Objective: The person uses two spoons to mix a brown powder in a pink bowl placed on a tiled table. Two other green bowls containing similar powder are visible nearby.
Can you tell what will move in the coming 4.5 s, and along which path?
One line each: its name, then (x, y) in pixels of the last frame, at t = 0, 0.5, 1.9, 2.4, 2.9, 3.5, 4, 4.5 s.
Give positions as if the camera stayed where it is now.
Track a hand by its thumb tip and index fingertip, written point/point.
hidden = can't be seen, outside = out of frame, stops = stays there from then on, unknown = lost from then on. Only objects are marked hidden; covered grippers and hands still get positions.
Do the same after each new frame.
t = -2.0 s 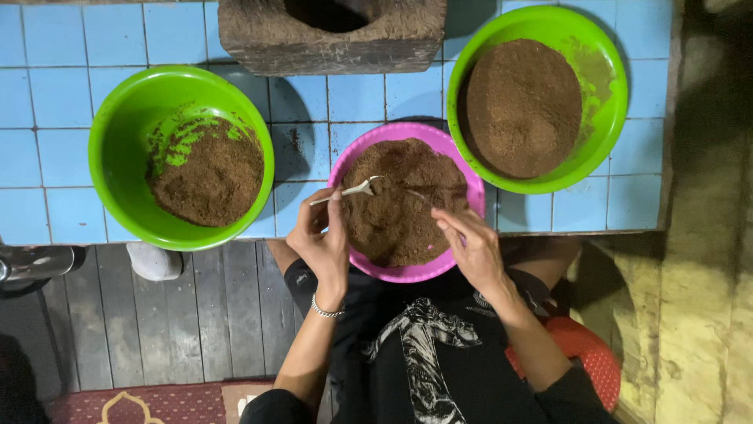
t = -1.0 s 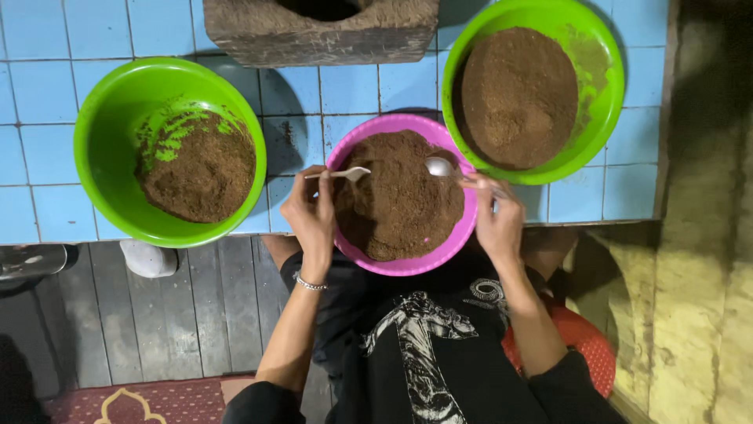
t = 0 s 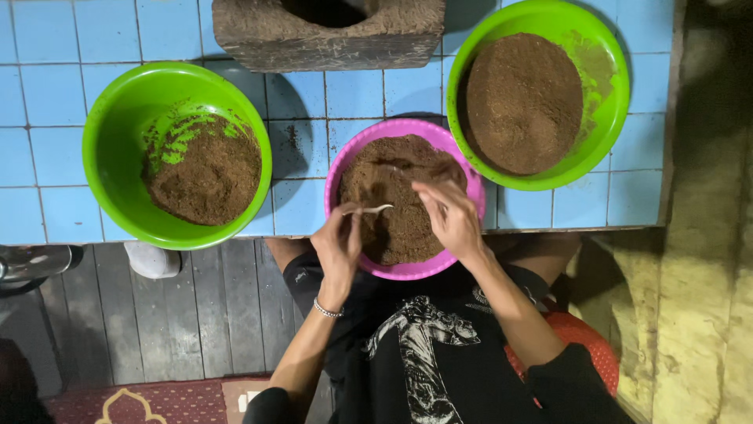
white plastic spoon: (368, 210) (344, 194) (376, 187) (383, 195) (382, 207) (370, 181) (355, 166) (384, 167)
metal spoon: (411, 180) (461, 215) (431, 174) (427, 202) (430, 197) (426, 170) (408, 172) (436, 170)
left hand: (357, 210)/(362, 209) (336, 194)/(337, 189) (366, 193)/(373, 188) (373, 213)/(384, 204) (372, 229)/(386, 220) (352, 197)/(366, 187) (347, 179)/(357, 170) (377, 189)/(391, 175)
right hand: (426, 196)/(414, 187) (469, 214)/(456, 218) (443, 194)/(437, 184) (441, 221)/(434, 213) (439, 211)/(433, 204) (435, 182)/(427, 174) (420, 188)/(412, 180) (446, 188)/(443, 178)

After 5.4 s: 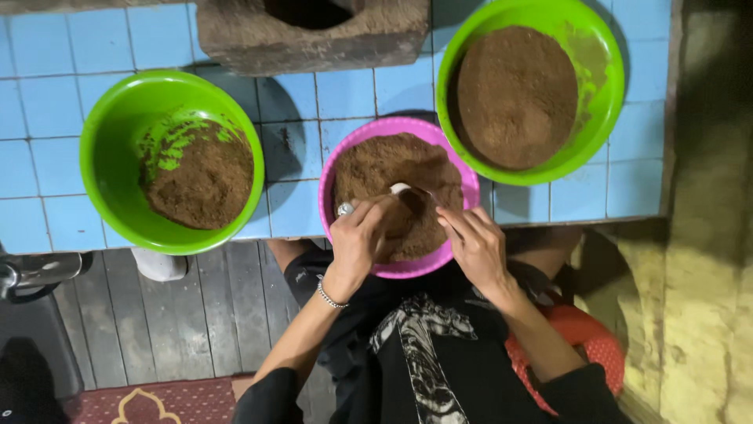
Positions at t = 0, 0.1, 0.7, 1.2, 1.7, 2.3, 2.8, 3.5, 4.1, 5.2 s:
white plastic spoon: (394, 192) (391, 200) (385, 209) (378, 216) (368, 220) (333, 232) (357, 243) (359, 243) (335, 229) (353, 227)
metal spoon: (434, 201) (437, 207) (427, 214) (419, 222) (413, 222) (473, 228) (433, 237) (445, 239) (475, 222) (461, 211)
left hand: (382, 217)/(397, 203) (383, 219)/(399, 208) (378, 233)/(392, 220) (370, 237)/(385, 229) (358, 242)/(372, 234) (316, 237)/(320, 232) (353, 237)/(356, 234) (357, 239)/(358, 233) (325, 227)/(328, 222) (350, 220)/(354, 217)
right hand: (446, 226)/(441, 216) (450, 228)/(444, 219) (438, 233)/(433, 226) (434, 244)/(429, 235) (423, 242)/(418, 233) (493, 225)/(485, 234) (432, 233)/(424, 238) (442, 234)/(446, 242) (485, 222)/(482, 227) (456, 210)/(450, 211)

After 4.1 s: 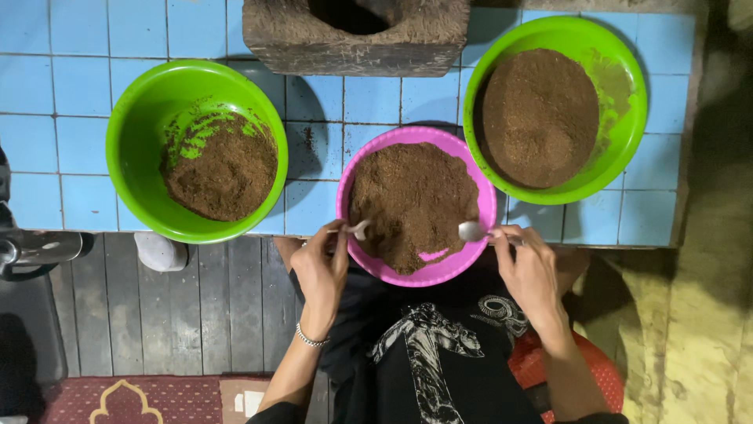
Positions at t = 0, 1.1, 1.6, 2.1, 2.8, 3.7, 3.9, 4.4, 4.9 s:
white plastic spoon: (351, 230) (368, 230) (355, 182) (400, 176) (360, 234) (399, 247) (402, 224) (354, 232) (363, 209)
metal spoon: (488, 234) (475, 222) (475, 205) (435, 234) (456, 201) (457, 199) (453, 198) (471, 237) (450, 225)
left hand: (342, 227)/(345, 223) (365, 222)/(369, 220) (346, 181)/(350, 175) (402, 176)/(405, 172) (358, 237)/(361, 228) (396, 248)/(399, 242) (391, 226)/(395, 222) (344, 225)/(344, 225) (352, 210)/(359, 202)
right hand: (498, 235)/(495, 240) (471, 221)/(464, 222) (480, 207)/(474, 205) (432, 233)/(421, 231) (455, 203)/(447, 197) (454, 195)/(444, 195) (452, 199)/(442, 196) (469, 227)/(469, 245) (451, 228)/(441, 224)

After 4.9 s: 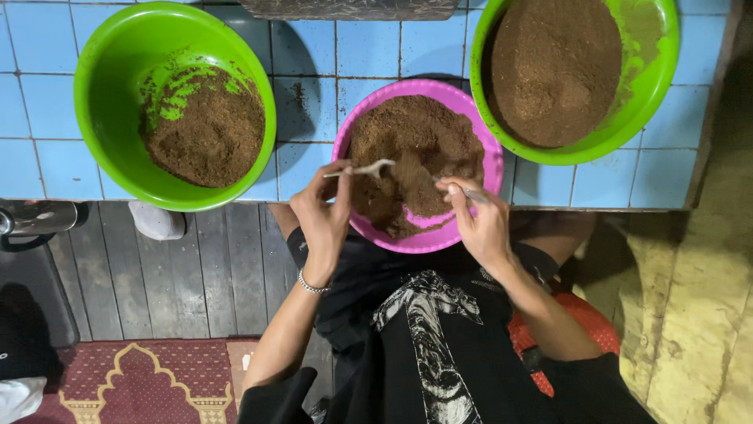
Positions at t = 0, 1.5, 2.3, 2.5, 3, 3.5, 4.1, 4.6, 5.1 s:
white plastic spoon: (359, 171) (345, 185) (377, 168) (362, 144) (375, 144) (365, 148) (353, 130) (352, 136) (346, 152)
metal spoon: (453, 187) (486, 195) (452, 161) (427, 158) (436, 151) (436, 135) (418, 129) (432, 131) (446, 133)
left hand: (347, 172)/(354, 163) (346, 180)/(343, 179) (373, 170)/(377, 165) (350, 156)/(357, 143) (368, 159)/(374, 151) (355, 167)/(360, 156) (345, 149)/(351, 137) (344, 158)/(354, 144) (334, 165)/(339, 154)
right hand: (454, 190)/(444, 186) (487, 190)/(488, 202) (462, 171)/(455, 165) (431, 178)/(423, 170) (445, 174)/(437, 162) (449, 154)/(440, 142) (431, 148)/(424, 141) (422, 128)/(409, 123) (455, 154)/(448, 146)

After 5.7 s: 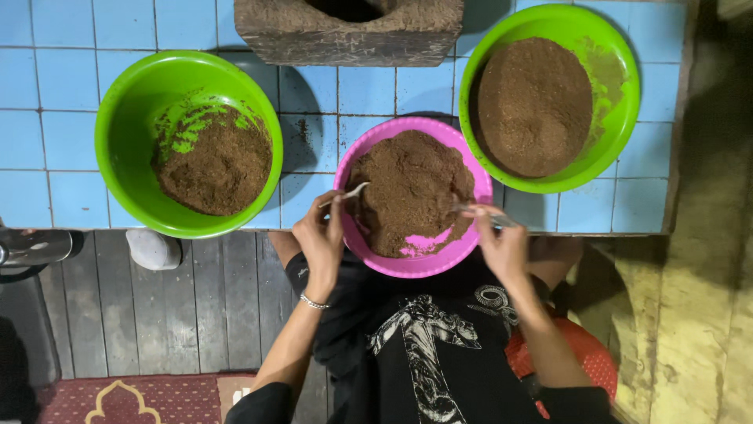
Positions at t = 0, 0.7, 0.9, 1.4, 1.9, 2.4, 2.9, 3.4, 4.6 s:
white plastic spoon: (349, 194) (345, 197) (348, 208) (376, 221) (363, 201) (362, 202) (353, 196) (358, 218) (357, 193)
metal spoon: (475, 212) (479, 184) (489, 217) (448, 226) (433, 211) (460, 216) (473, 205) (448, 236) (460, 208)
left hand: (337, 198)/(341, 193) (333, 199)/(338, 192) (340, 201)/(343, 198) (374, 216)/(377, 211) (352, 209)/(360, 198) (358, 201)/(362, 195) (349, 193)/(354, 188) (358, 213)/(361, 207) (344, 194)/(351, 188)
right hand: (478, 212)/(467, 209) (482, 203)/(476, 197) (495, 209)/(492, 220) (440, 224)/(432, 223) (449, 227)/(442, 222) (454, 213)/(442, 215) (476, 206)/(476, 209) (445, 231)/(444, 237) (466, 208)/(452, 212)

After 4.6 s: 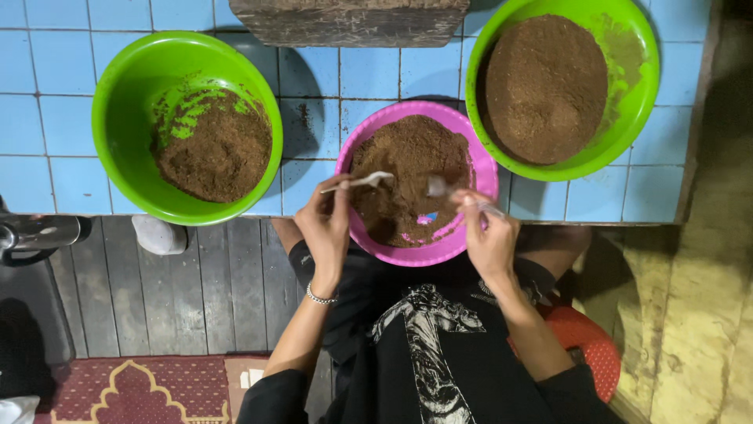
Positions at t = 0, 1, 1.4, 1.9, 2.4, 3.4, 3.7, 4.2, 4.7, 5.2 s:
white plastic spoon: (356, 183) (376, 160) (369, 168) (360, 172) (361, 146) (364, 190) (360, 195) (363, 164) (371, 197) (369, 201)
metal spoon: (464, 198) (484, 170) (467, 184) (452, 155) (473, 159) (469, 194) (482, 200) (470, 172) (467, 204) (461, 210)
left hand: (344, 184)/(351, 178) (368, 164)/(374, 160) (355, 169)/(362, 161) (345, 170)/(351, 167) (346, 154)/(354, 146) (357, 188)/(359, 183) (347, 193)/(354, 190) (353, 168)/(356, 160) (366, 193)/(374, 190) (367, 199)/(370, 194)
right hand: (470, 198)/(455, 202) (492, 182)/(484, 176) (462, 186)/(452, 180) (456, 163)/(446, 150) (477, 174)/(467, 162) (475, 198)/(466, 196) (485, 202)/(478, 201) (478, 188)/(471, 179) (459, 203)/(449, 198) (460, 212)/(453, 210)

